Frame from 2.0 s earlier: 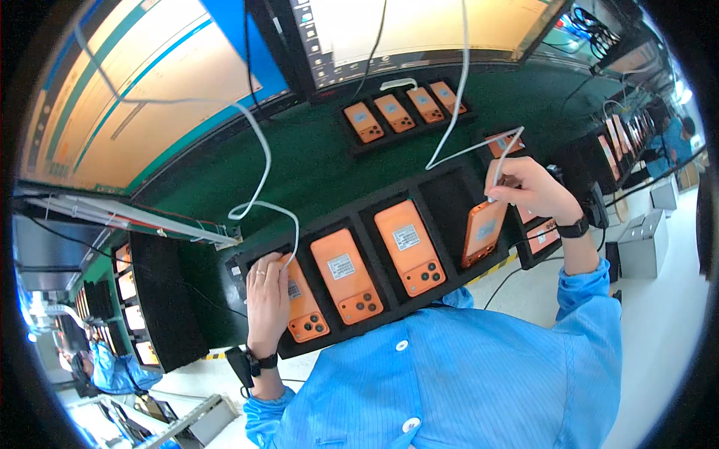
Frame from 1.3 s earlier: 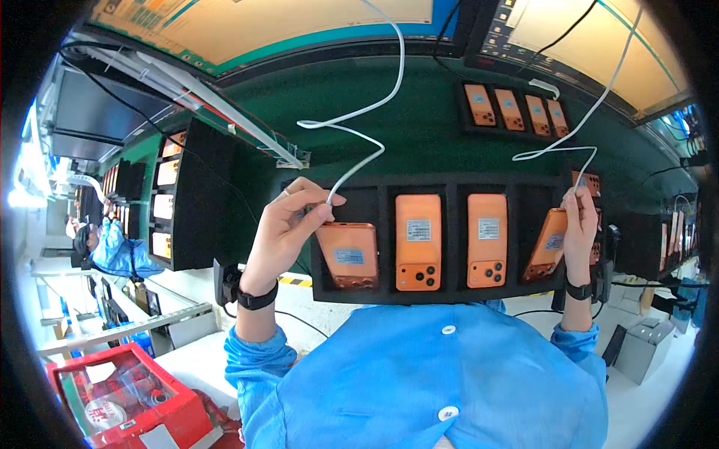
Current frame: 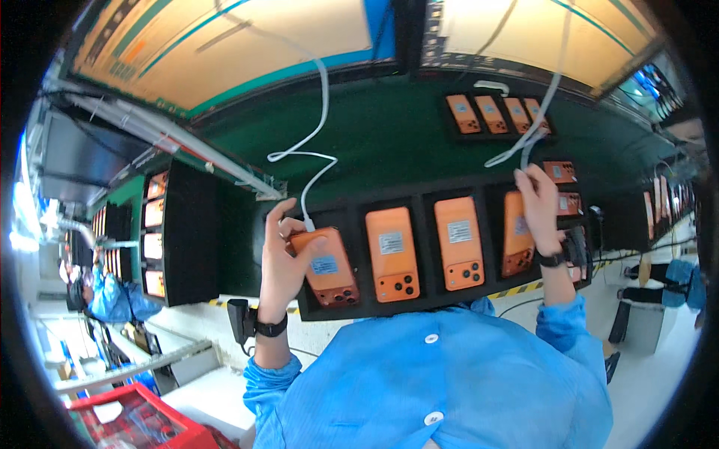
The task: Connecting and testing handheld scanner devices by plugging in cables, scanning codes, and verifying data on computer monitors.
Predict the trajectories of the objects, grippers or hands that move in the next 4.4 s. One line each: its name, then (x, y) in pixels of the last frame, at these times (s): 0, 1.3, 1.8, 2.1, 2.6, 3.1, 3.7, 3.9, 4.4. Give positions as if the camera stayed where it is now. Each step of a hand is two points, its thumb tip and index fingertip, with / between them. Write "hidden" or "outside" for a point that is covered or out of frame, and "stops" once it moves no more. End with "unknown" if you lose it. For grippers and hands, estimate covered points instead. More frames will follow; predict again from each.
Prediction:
orange phone: (326, 267) (340, 230) stops
orange phone: (518, 232) (521, 201) stops
white cable: (528, 135) (484, 113) stops
left hand: (320, 239)/(299, 204) (578, 286)/(578, 291) (644, 219)/(642, 218) (638, 207)/(638, 201) (642, 216)/(640, 217) (650, 176)/(644, 173) (642, 167)/(635, 164) (642, 169)/(636, 168) (640, 169)/(634, 173)
right hand: (520, 171)/(526, 183) (554, 350)/(554, 347) (574, 364)/(571, 364) (600, 352)/(597, 353) (662, 239)/(659, 238) (647, 165)/(647, 168) (650, 164)/(650, 166) (649, 164)/(652, 156) (647, 169)/(645, 159)

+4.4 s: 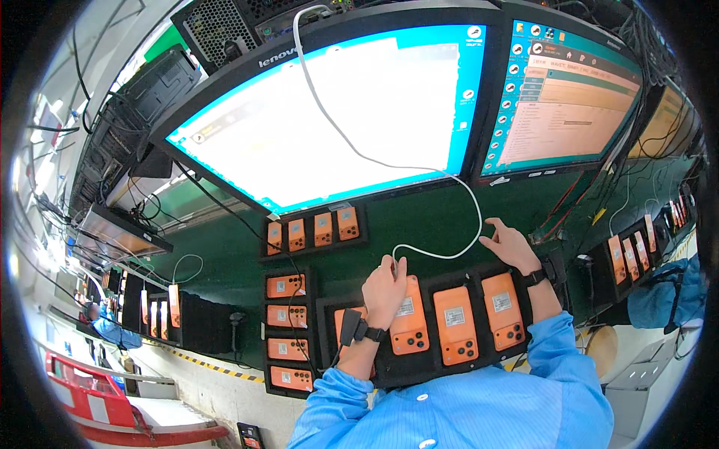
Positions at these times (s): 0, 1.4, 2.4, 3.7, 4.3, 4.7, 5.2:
white cable: (452, 176) (451, 176) (425, 175) (415, 200) (426, 192) (460, 183) (464, 183)
black barcode scanner: hidden hidden hidden hidden (533, 296) (462, 326) (447, 319)
left hand: (401, 260)/(392, 269) (401, 259)/(390, 266) (389, 254)/(384, 265) (382, 259)/(380, 260) (389, 257)/(385, 264) (397, 252)/(393, 260) (399, 254)/(394, 263)
right hand: (483, 239)/(490, 221) (482, 239)/(487, 229) (540, 281)/(545, 277) (521, 300)/(526, 289) (533, 296)/(524, 299) (479, 332)/(456, 340) (459, 326)/(439, 333)

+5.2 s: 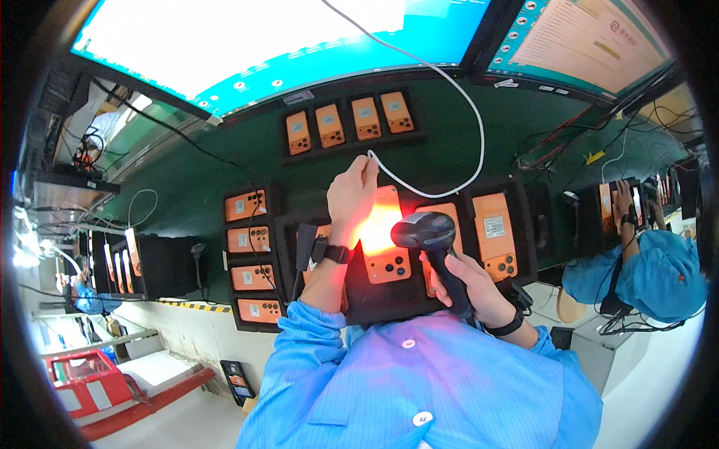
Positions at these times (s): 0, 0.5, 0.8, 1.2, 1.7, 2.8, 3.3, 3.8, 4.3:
orange phone: (384, 236) (384, 236) (384, 236) (384, 236) (384, 236) (403, 250) (406, 249) (401, 251) (383, 234)
white cable: (455, 88) (437, 78) (396, 87) (380, 92) (365, 97) (415, 126) (395, 140) (404, 136) (335, 128)
black cable: hidden hidden hidden hidden hidden (476, 172) (464, 152) (452, 159) hidden
black barcode scanner: (433, 242) (545, 180) (517, 231) hidden hidden hidden hidden hidden hidden
left hand: (375, 161)/(368, 171) (370, 163)/(366, 172) (365, 165)/(363, 172) (363, 166)/(360, 176) (352, 162)/(354, 175) (371, 169)/(385, 181) (366, 180)/(376, 185) (363, 178)/(371, 182) (339, 154)/(340, 161)
right hand: (450, 254)/(424, 259) (547, 194)/(540, 198) (506, 226)/(494, 222) (505, 176)/(516, 157) (500, 161)/(501, 154) (416, 206)/(417, 204) (399, 213)/(412, 204) (390, 212)/(408, 205) (536, 167)/(531, 166)

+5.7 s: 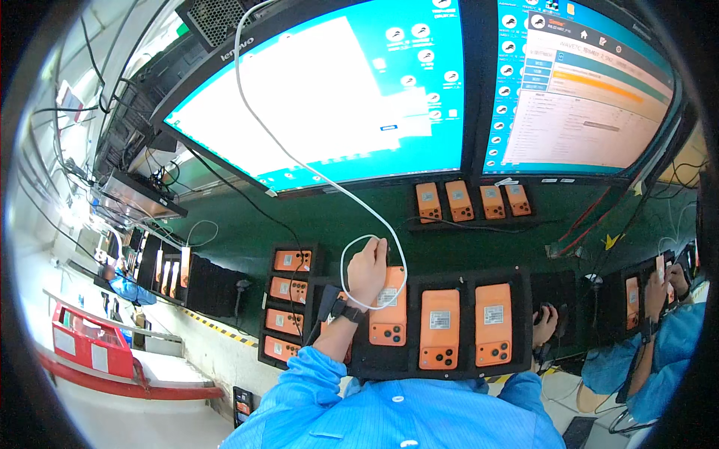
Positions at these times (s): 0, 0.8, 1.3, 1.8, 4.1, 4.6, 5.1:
white cable: (359, 202) (356, 201) (357, 200) (358, 203) (378, 193) (395, 227) (402, 231)
left hand: (383, 241)/(380, 252) (382, 243)/(379, 253) (383, 242)/(381, 252) (382, 244)/(381, 251) (368, 234)/(373, 236) (337, 275)/(341, 257) (302, 287)/(313, 281)
right hand: (538, 313)/(545, 307) (539, 310)/(544, 304) (538, 313)/(544, 307) (538, 313)/(545, 307) (406, 232)/(417, 214) (369, 295)/(357, 277) (384, 310)/(372, 302)

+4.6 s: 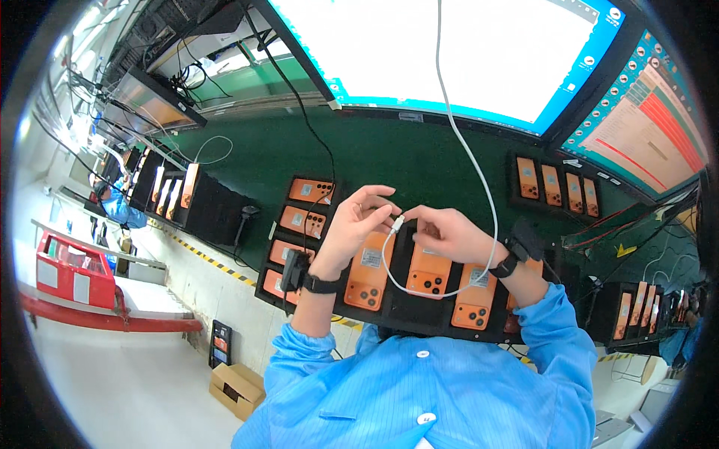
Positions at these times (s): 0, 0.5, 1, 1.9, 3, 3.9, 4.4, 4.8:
white cable: (477, 171) (482, 177) (471, 172) (483, 155) (419, 146) (434, 187) stops
left hand: (389, 210)/(393, 191) (334, 219)/(344, 214) (325, 262)/(330, 264) (374, 264)/(383, 262) (329, 233)/(328, 231) (377, 308)/(380, 293) (263, 355)/(268, 346) (227, 337)/(235, 331)
right hand: (416, 239)/(405, 216) (426, 258)/(417, 246) (449, 253)/(446, 246) (448, 177)/(448, 181) (442, 200)/(448, 211) (462, 244)/(462, 244) (216, 316)/(208, 310) (177, 258)/(179, 256)

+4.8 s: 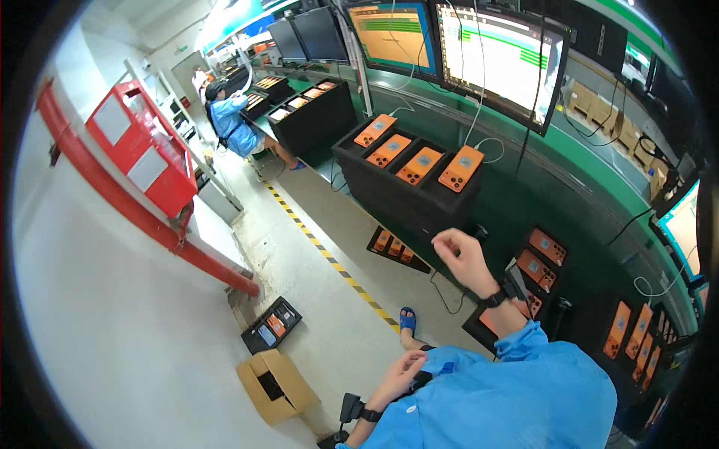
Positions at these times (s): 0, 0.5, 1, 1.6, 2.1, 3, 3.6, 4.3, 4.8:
white cable: (404, 101) (404, 101) (409, 103) (426, 115) (403, 120) (406, 116) (424, 121) (429, 120) (436, 120)
white cable: (483, 141) (490, 127) (475, 126) (471, 107) (484, 94) stops
black and blue barcode scanner: hidden hidden hidden hidden hidden (355, 145) (375, 149) (373, 145) (371, 139)
black barcode scanner: (480, 233) hidden hidden hidden hidden (442, 177) (451, 171) (507, 253) hidden
left hand: (423, 361)/(427, 355) (346, 226)/(349, 228) (396, 122)/(388, 123) (393, 129)/(387, 133) (354, 166)/(354, 171) (348, 147)/(351, 148) (369, 151)/(371, 154) (364, 147)/(368, 147) (362, 143)/(365, 141)
right hand: (441, 245)/(440, 243) (489, 152)/(493, 163) (480, 157)/(483, 169) (495, 168)/(494, 180) (469, 324)/(474, 319) (435, 194)/(438, 197) (452, 186)/(451, 191) (494, 271)/(506, 270) (510, 281)/(508, 289)

